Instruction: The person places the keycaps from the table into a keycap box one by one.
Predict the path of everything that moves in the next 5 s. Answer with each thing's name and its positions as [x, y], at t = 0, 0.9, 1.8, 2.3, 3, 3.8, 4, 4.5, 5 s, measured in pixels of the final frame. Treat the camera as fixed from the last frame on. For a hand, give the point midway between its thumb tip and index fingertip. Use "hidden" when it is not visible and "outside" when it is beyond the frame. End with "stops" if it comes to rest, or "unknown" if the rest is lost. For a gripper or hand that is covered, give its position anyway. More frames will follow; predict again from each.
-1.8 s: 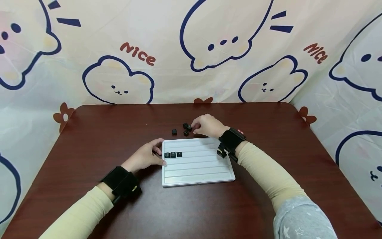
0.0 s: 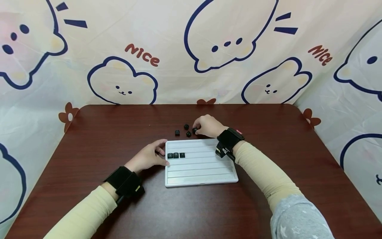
black keycap: [195, 131] [200, 134] [203, 139] [200, 143] [197, 147] [193, 151] [191, 152] [189, 154] [187, 154]
right hand: [201, 131] [205, 135] [209, 140] [207, 144] [204, 148] [199, 153] [198, 153] [196, 155] [194, 155]

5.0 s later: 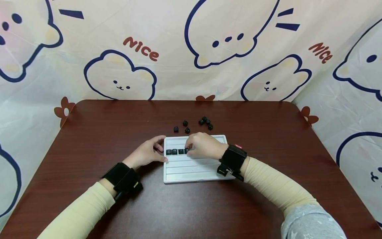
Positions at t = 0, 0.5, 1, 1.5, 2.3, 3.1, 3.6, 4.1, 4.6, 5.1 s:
right hand: [193, 152] [192, 152] [193, 152] [194, 152] [199, 139] [193, 130] [192, 132] [191, 131] [193, 131] [195, 132]

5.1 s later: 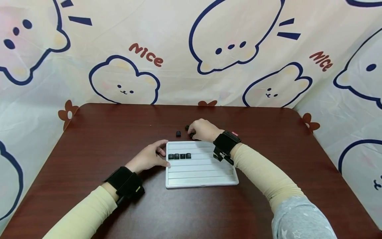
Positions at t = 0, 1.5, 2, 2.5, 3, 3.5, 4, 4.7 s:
black keycap: [192, 136] [198, 143] [198, 151] [196, 154] stops
right hand: [197, 137] [203, 145] [204, 153] [202, 156] stops

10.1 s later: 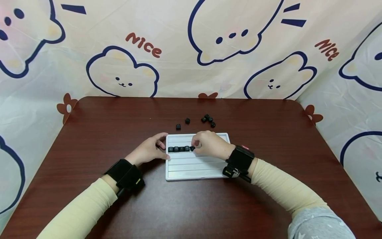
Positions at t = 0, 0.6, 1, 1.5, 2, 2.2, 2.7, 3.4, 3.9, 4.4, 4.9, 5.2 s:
right hand: [200, 150] [200, 150] [200, 150] [199, 149] [200, 149] [203, 142] [220, 123] [219, 125] [215, 125] stops

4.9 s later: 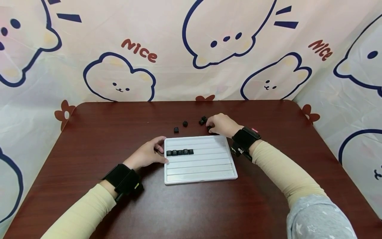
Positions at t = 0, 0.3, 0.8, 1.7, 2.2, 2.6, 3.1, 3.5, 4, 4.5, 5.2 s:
black keycap: [210, 129] [209, 129] [207, 133] [205, 142] [203, 146] [201, 148] [199, 150] [197, 151] stops
right hand: [214, 129] [213, 130] [213, 134] [211, 144] [209, 149] [207, 151] [205, 153] stops

